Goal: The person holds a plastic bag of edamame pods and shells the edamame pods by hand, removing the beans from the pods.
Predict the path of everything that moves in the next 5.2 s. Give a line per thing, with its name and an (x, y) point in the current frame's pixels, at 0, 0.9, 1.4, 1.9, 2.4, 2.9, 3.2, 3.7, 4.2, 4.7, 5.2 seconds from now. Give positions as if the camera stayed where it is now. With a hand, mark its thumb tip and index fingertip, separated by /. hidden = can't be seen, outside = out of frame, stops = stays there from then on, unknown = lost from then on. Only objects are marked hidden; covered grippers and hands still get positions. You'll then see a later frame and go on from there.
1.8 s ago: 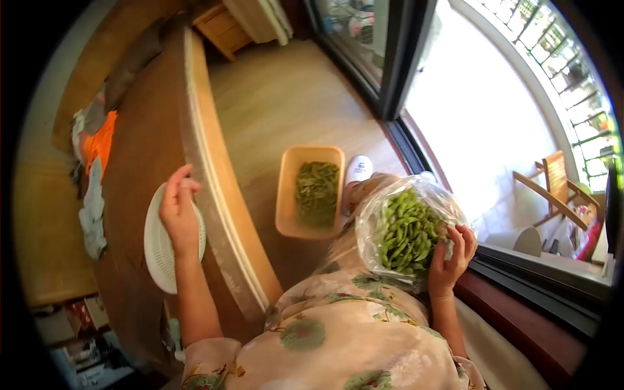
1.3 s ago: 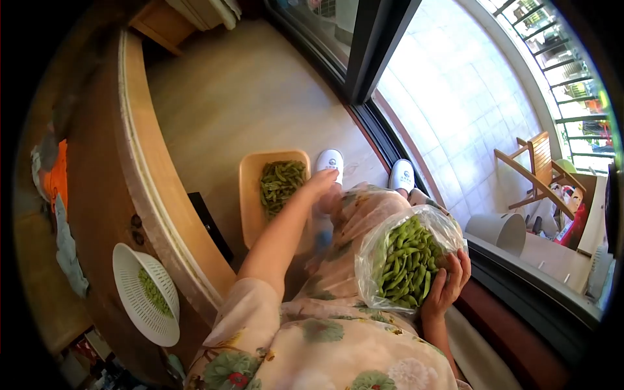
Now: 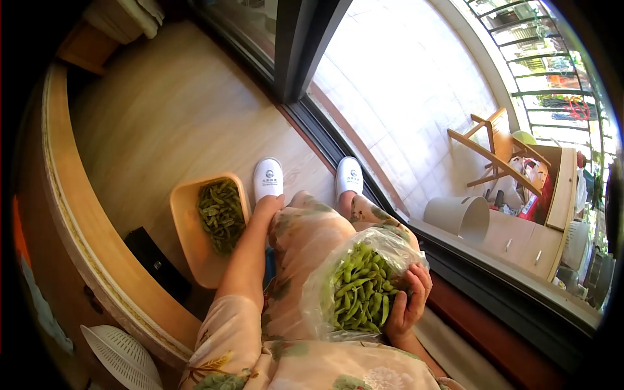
clear plastic bag of edamame pods: (363, 286) (363, 286) (363, 287) (363, 286) (353, 292) (358, 324) (359, 329) (373, 327) (349, 290) (366, 309) (363, 312)
left hand: (283, 197)/(278, 203) (281, 198)/(275, 202) (281, 199)/(275, 202) (276, 191)/(268, 199) (342, 275)/(344, 254) (340, 335)/(348, 327) (340, 339)/(348, 332) (373, 341)/(385, 330) (319, 289)/(331, 273) (363, 368)/(379, 361) (345, 381)/(351, 374)
right hand: (402, 291)/(409, 274) (403, 294)/(412, 275) (403, 293)/(413, 275) (407, 294)/(416, 277) (415, 298)/(426, 285) (426, 322)/(428, 318) (425, 329)/(428, 326) (421, 329)/(431, 321) (416, 271)/(410, 263) (402, 334)/(420, 318) (399, 344)/(411, 323)

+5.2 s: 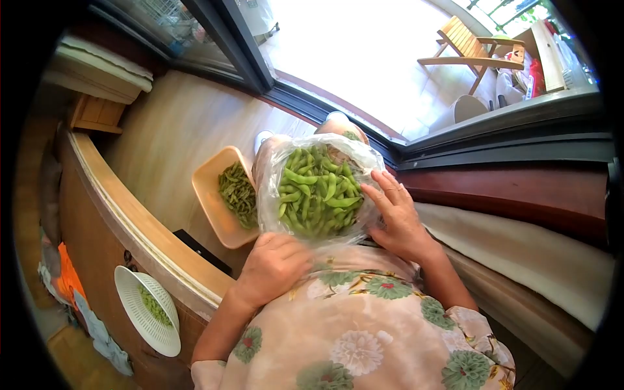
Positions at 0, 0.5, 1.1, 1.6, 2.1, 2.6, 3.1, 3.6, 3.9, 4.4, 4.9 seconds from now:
green edamame pod: hidden hidden hidden hidden (319, 203) (312, 213) (315, 218) hidden hidden hidden hidden
left hand: (308, 266)/(310, 253) (295, 245)/(294, 238) (284, 220)/(281, 211) (302, 222)/(300, 217) (313, 216)/(316, 207) (307, 221)/(315, 220) (319, 232)/(316, 226) (322, 235)/(316, 238) (318, 231)/(306, 238) (309, 224)/(311, 241) (313, 222)/(317, 236)
right hand: (376, 225)/(367, 185) (370, 221)/(364, 197) (369, 215)/(369, 212) (358, 204)/(355, 197) (342, 206)/(334, 201) (326, 214)/(324, 198) (321, 225)/(314, 215) (323, 228)/(317, 222) (319, 226)/(317, 217) (321, 222)/(318, 218) (322, 217)/(317, 214)

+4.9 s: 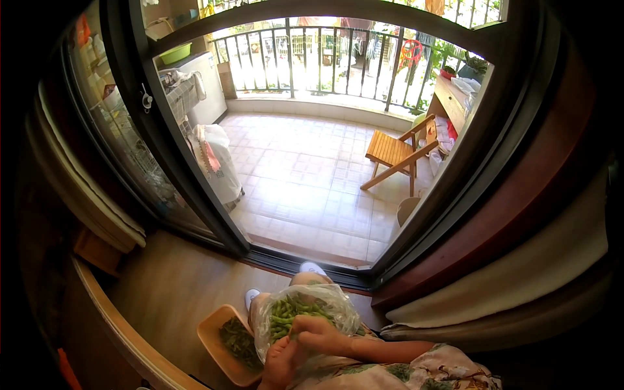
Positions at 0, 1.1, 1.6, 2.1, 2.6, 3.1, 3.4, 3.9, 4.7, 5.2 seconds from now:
left hand: (295, 341)/(300, 349) (302, 342)/(297, 343) (300, 342)/(295, 343) (292, 342)/(294, 346) (285, 334)/(293, 343) (285, 332)/(290, 344) (290, 336)/(290, 342) (286, 333)/(295, 342) (292, 333)/(300, 342) (296, 337)/(304, 339)

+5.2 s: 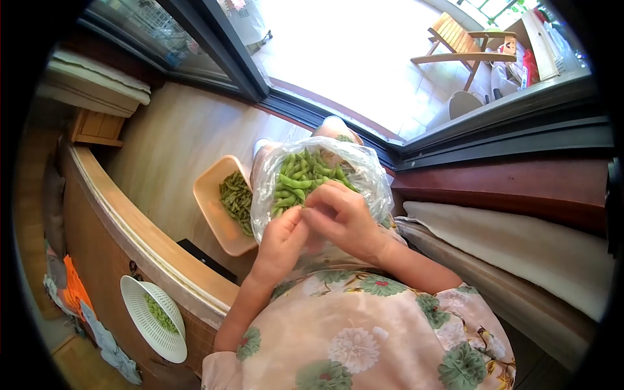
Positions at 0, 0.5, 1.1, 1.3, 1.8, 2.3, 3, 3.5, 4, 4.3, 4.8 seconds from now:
green edamame pod: (303, 208) (312, 204) (311, 196) (311, 199) (307, 201) (309, 196) (300, 207) (296, 215) (304, 211) (297, 217) (221, 221)
left hand: (308, 217)/(317, 220) (303, 216)/(313, 211) (311, 222)/(308, 218) (312, 221)/(306, 216) (296, 212)/(302, 221) (303, 214)/(308, 222) (297, 218)/(302, 215) (291, 220)/(306, 197) (278, 215)/(290, 218) (272, 223)/(287, 211) (216, 240)/(234, 238)
right hand: (309, 212)/(317, 208) (316, 196)/(320, 200) (313, 208)/(320, 213) (312, 206)/(317, 213) (310, 203)/(315, 211) (307, 203)/(314, 210) (304, 218)/(309, 218) (304, 219)/(304, 218) (309, 213)/(309, 211) (301, 216)/(301, 217) (279, 243)/(267, 223)

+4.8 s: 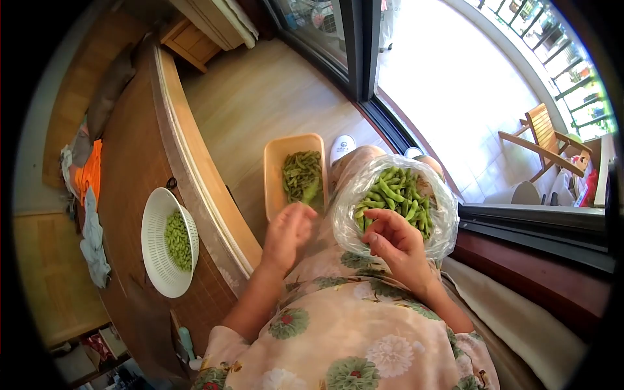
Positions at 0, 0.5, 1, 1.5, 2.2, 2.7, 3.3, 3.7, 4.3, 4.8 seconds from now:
green edamame pod: hidden hidden hidden hidden (372, 229) (385, 232) stops
left hand: (297, 205)/(314, 212) (196, 209)/(193, 190) (145, 241)/(143, 231) (339, 225)/(340, 218) (357, 236)/(352, 234) (370, 241)/(369, 234) (383, 241)/(381, 232) (382, 238)/(383, 230) (384, 241)/(382, 240) (382, 226)/(387, 243)
right hand: (370, 237)/(367, 216) (378, 235)/(373, 220) (383, 233)/(377, 221) (411, 225)/(406, 217) (408, 227)/(403, 218) (398, 229)/(395, 224) (394, 235)/(391, 233) (393, 234)/(392, 235) (395, 235)/(394, 238) (399, 233)/(398, 234)

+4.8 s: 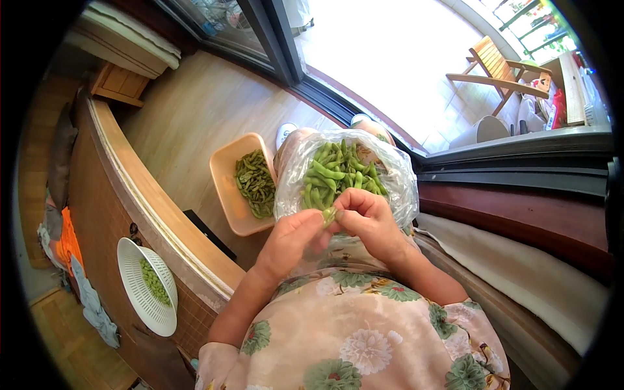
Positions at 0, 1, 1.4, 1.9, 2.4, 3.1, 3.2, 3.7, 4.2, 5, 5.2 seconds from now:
small shelled green bean: hidden hidden (299, 190) (299, 190) (299, 190) (300, 187) (300, 187) (269, 202) hidden hidden hidden
left hand: (319, 214)/(333, 229) (323, 211)/(333, 227) (332, 213)/(341, 230) (327, 222)/(342, 222) (316, 226)/(332, 218) (296, 193)/(297, 184) (294, 192)/(297, 184) (268, 197)/(272, 211) (308, 218)/(313, 220) (215, 206)/(219, 191) (144, 247)/(133, 228)
right hand: (339, 216)/(338, 218) (331, 218)/(335, 218) (337, 219)/(342, 219) (340, 214)/(344, 214) (345, 207)/(348, 207) (346, 204)/(350, 206) unknown

